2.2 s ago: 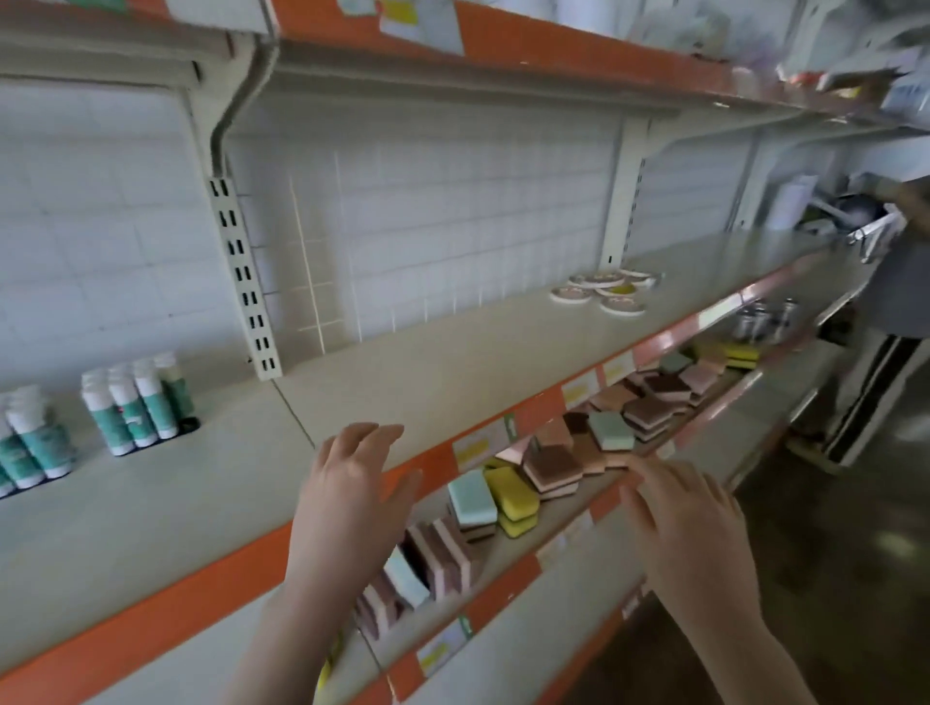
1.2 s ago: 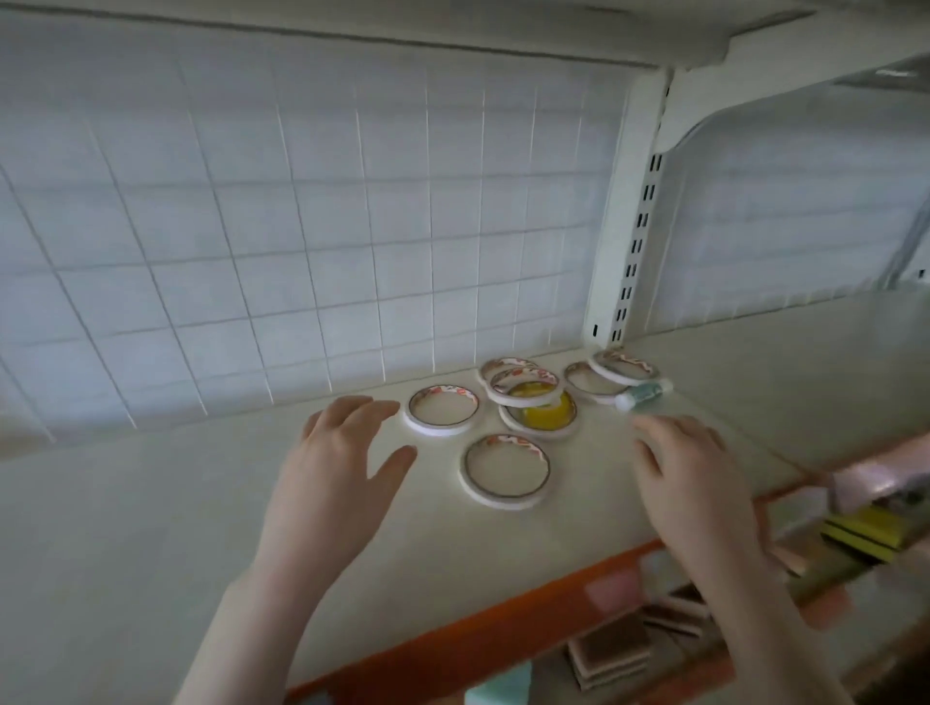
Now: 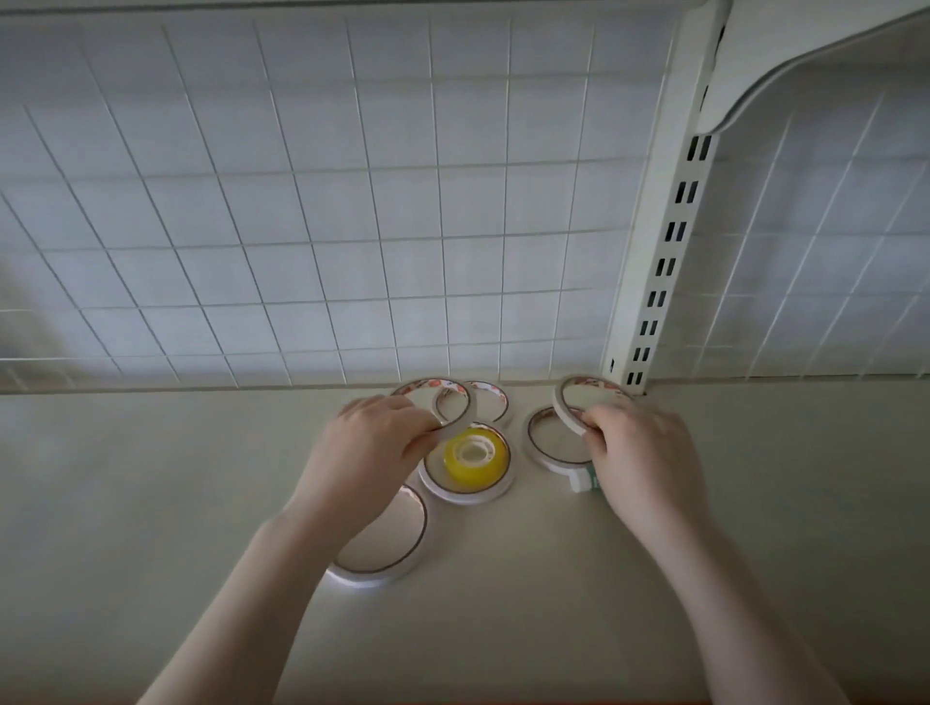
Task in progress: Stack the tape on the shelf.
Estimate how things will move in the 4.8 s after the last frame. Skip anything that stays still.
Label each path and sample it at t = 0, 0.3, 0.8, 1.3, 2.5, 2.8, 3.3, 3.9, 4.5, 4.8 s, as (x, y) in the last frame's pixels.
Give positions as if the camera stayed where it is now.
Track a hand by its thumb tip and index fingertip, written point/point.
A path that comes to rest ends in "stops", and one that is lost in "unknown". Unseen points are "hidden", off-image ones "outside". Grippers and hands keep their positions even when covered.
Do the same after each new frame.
thin white tape roll: (433, 406) (304, 415) outside outside outside outside outside outside outside outside
thin white tape roll: (596, 406) (543, 394) (86, 489) outside outside outside outside outside stops
left hand: (445, 434)/(435, 442) (309, 454)/(315, 459) outside outside outside outside outside outside outside outside
right hand: (606, 453)/(598, 454) (540, 438)/(539, 436) (81, 558)/(49, 552) outside outside outside outside outside outside outside

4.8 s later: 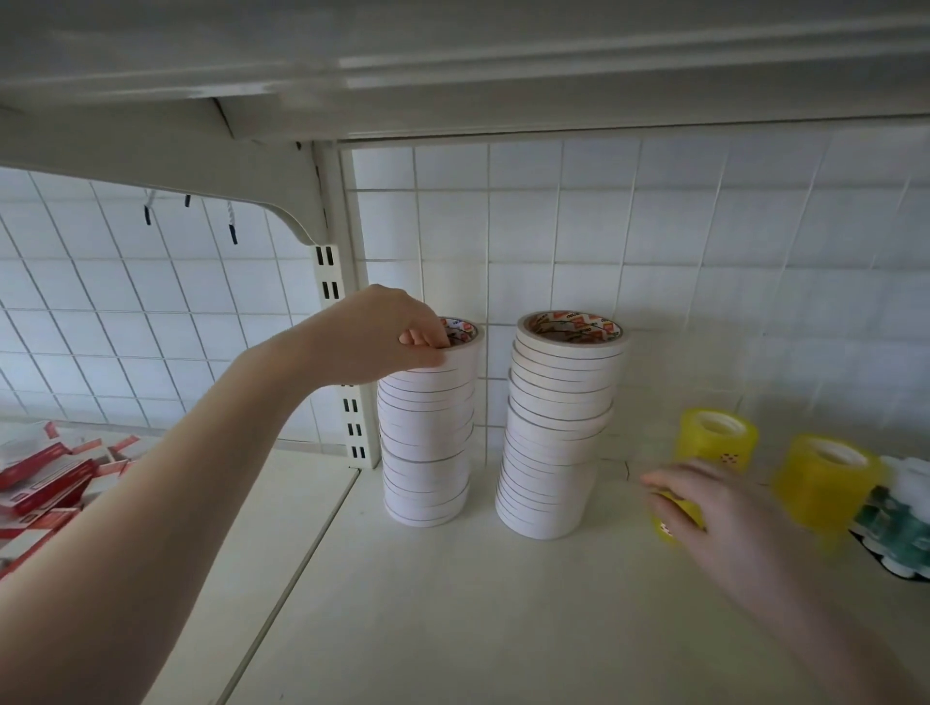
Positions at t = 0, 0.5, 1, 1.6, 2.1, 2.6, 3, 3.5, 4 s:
left hand: (447, 353)/(450, 348) (437, 358)/(447, 341) (413, 429)/(414, 373) outside/(905, 659) unknown
right hand: (652, 517)/(642, 494) (658, 534)/(652, 511) (755, 559)/(760, 550) outside unknown

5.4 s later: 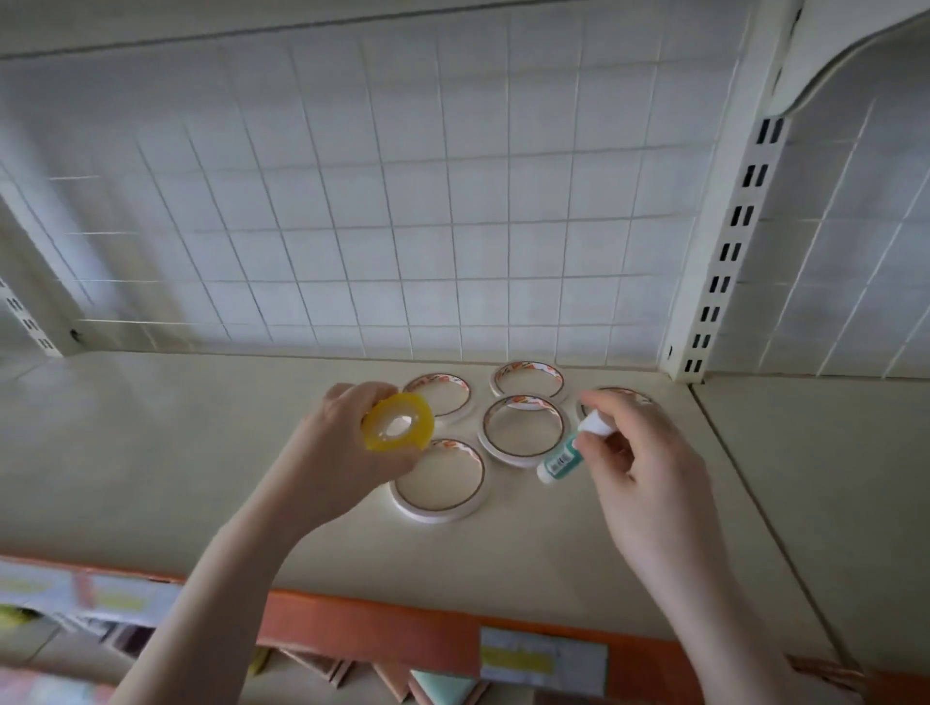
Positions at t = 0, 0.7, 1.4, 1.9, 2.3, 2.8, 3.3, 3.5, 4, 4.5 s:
small yellow tape roll: (397, 424) outside outside outside outside outside outside outside outside outside
green and white glue stick: (573, 449) (39, 453) outside outside outside outside stops
left hand: (429, 453)/(406, 393) outside outside outside outside outside outside outside outside outside
right hand: (580, 439)/(576, 406) (37, 443)/(20, 425) outside outside outside outside outside outside outside outside

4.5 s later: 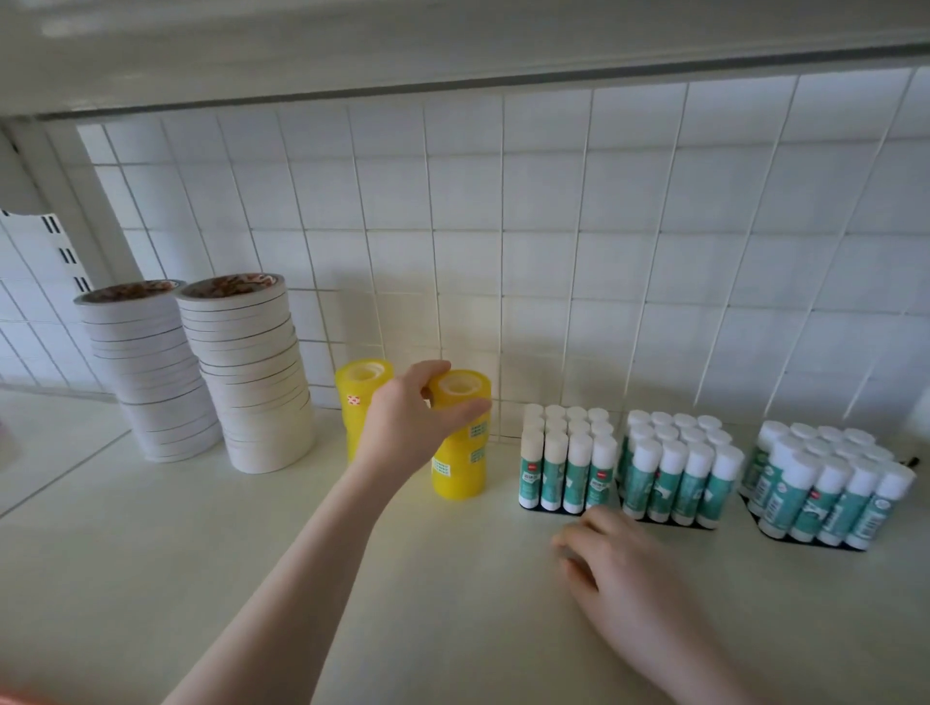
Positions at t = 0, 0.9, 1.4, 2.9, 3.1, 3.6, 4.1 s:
right hand: (562, 590)/(563, 579) (578, 602)/(576, 586) (586, 544)/(575, 539) unknown

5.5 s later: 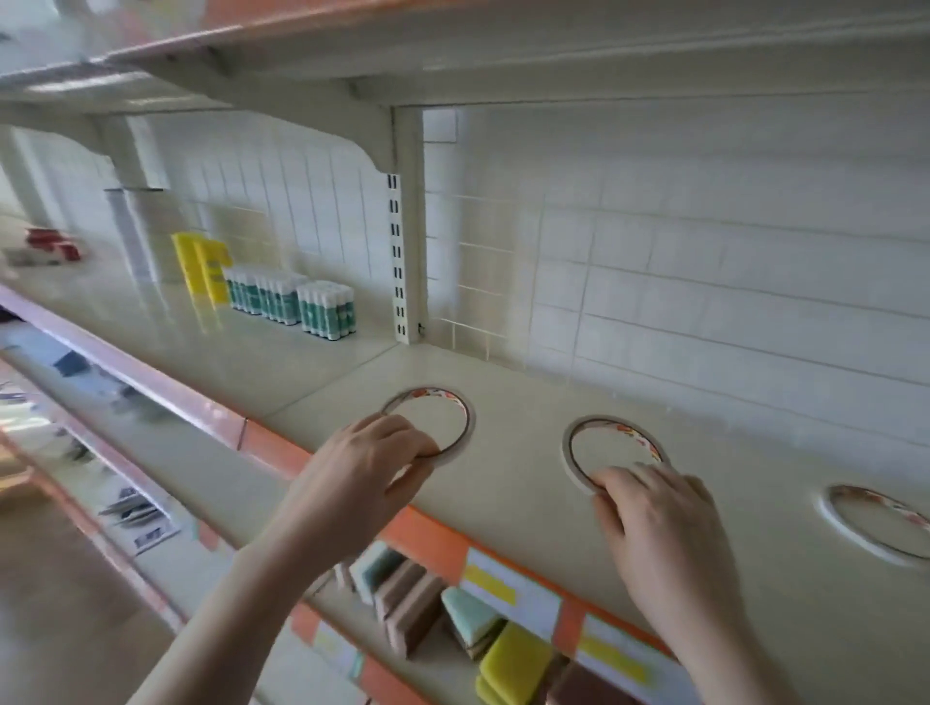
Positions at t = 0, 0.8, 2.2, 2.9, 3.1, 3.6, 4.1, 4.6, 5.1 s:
thin white tape roll: (427, 424) (87, 283) (101, 175) (119, 187) (121, 188) (117, 186) (117, 186) hidden hidden
thin white tape roll: (616, 456) (243, 292) (124, 191) (143, 191) (143, 188) (139, 175) (122, 173) (119, 183) (121, 185)
left hand: (432, 458)/(431, 460) (86, 299)/(99, 305) (97, 181)/(103, 186) (114, 189)/(123, 191) (116, 191)/(126, 190) (90, 189)/(97, 179) (92, 257)/(99, 254) stops
right hand: (606, 491)/(600, 500) (237, 321)/(227, 313) (125, 209)/(116, 206) (144, 208)/(137, 205) (142, 204)/(137, 201) (133, 184)/(135, 186) (110, 175)/(112, 176) (110, 187)/(110, 186) (110, 188)/(111, 186)

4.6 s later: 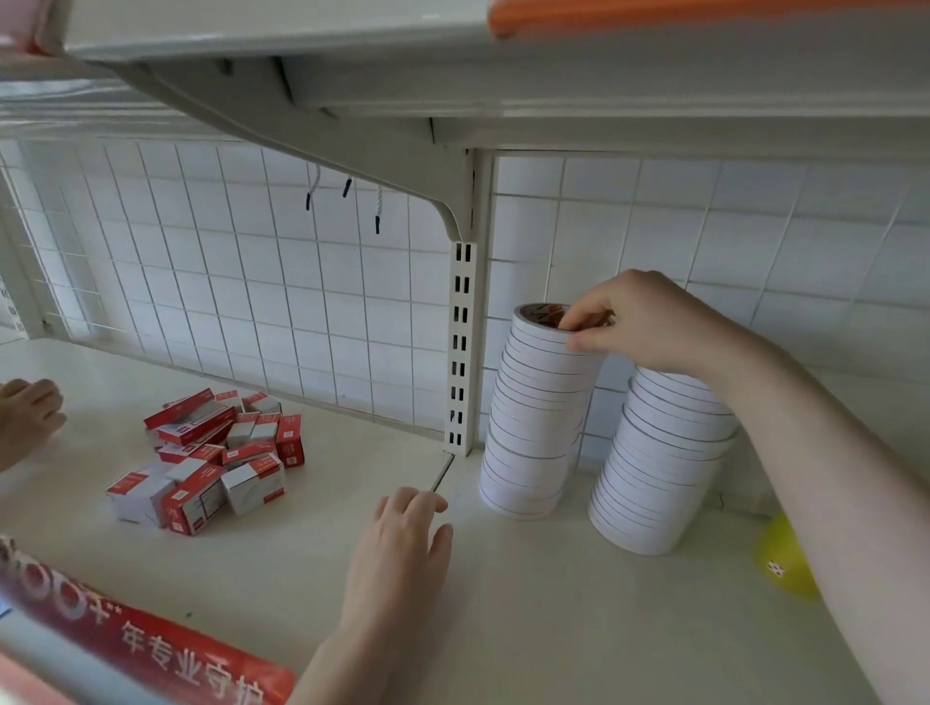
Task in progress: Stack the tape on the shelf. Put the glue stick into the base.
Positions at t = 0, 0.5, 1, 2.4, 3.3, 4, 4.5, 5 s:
left hand: (445, 507)/(445, 485) (444, 508)/(446, 486) (443, 510)/(446, 491) outside unknown

